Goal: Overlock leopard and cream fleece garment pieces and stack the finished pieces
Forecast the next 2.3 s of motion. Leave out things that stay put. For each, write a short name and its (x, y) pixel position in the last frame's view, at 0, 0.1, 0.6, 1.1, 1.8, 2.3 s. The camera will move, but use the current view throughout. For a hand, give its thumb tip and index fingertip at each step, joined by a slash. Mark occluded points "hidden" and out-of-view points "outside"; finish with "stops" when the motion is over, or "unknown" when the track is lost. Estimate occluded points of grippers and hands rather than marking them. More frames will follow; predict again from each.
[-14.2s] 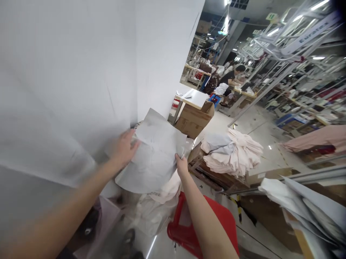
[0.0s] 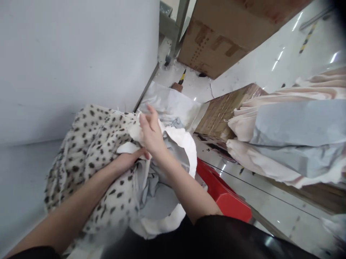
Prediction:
grey cover sheet: (159, 183) (156, 192) (154, 176) (153, 170) (156, 165) (156, 165)
white fabric tie strip: (135, 146) (138, 151) (143, 153) (135, 150) (127, 147) (120, 152)
stack of leopard and cream fleece pieces: (116, 169) (118, 173) (117, 176) (96, 181) (98, 163) (90, 169)
left hand: (146, 149)/(147, 158) (143, 147)/(143, 160) (152, 160)/(141, 171) (143, 164)/(138, 167) (129, 151)/(122, 162) (118, 156)/(118, 165)
right hand: (142, 119)/(145, 110) (152, 153)/(159, 136) (115, 216)/(116, 194) (104, 216)/(106, 194) (76, 200)/(80, 186) (92, 205)/(92, 191)

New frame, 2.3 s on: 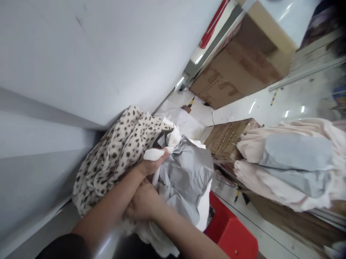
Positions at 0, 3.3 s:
white fabric tie strip: (164, 151) (202, 146)
stack of leopard and cream fleece pieces: (138, 162) (148, 165)
left hand: (170, 152)/(165, 162) (194, 158)/(189, 163)
right hand: (124, 207)/(122, 191) (219, 145)/(213, 141)

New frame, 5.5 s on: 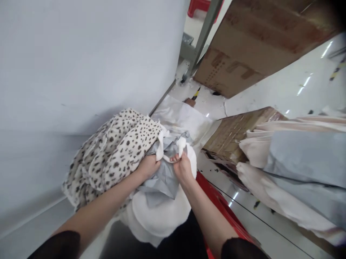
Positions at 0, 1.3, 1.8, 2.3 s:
white fabric tie strip: (169, 157) (149, 153) (157, 147) (158, 151)
right hand: (183, 148)/(181, 155) (159, 157)/(156, 154) (159, 155)/(157, 152) (162, 153)/(160, 151)

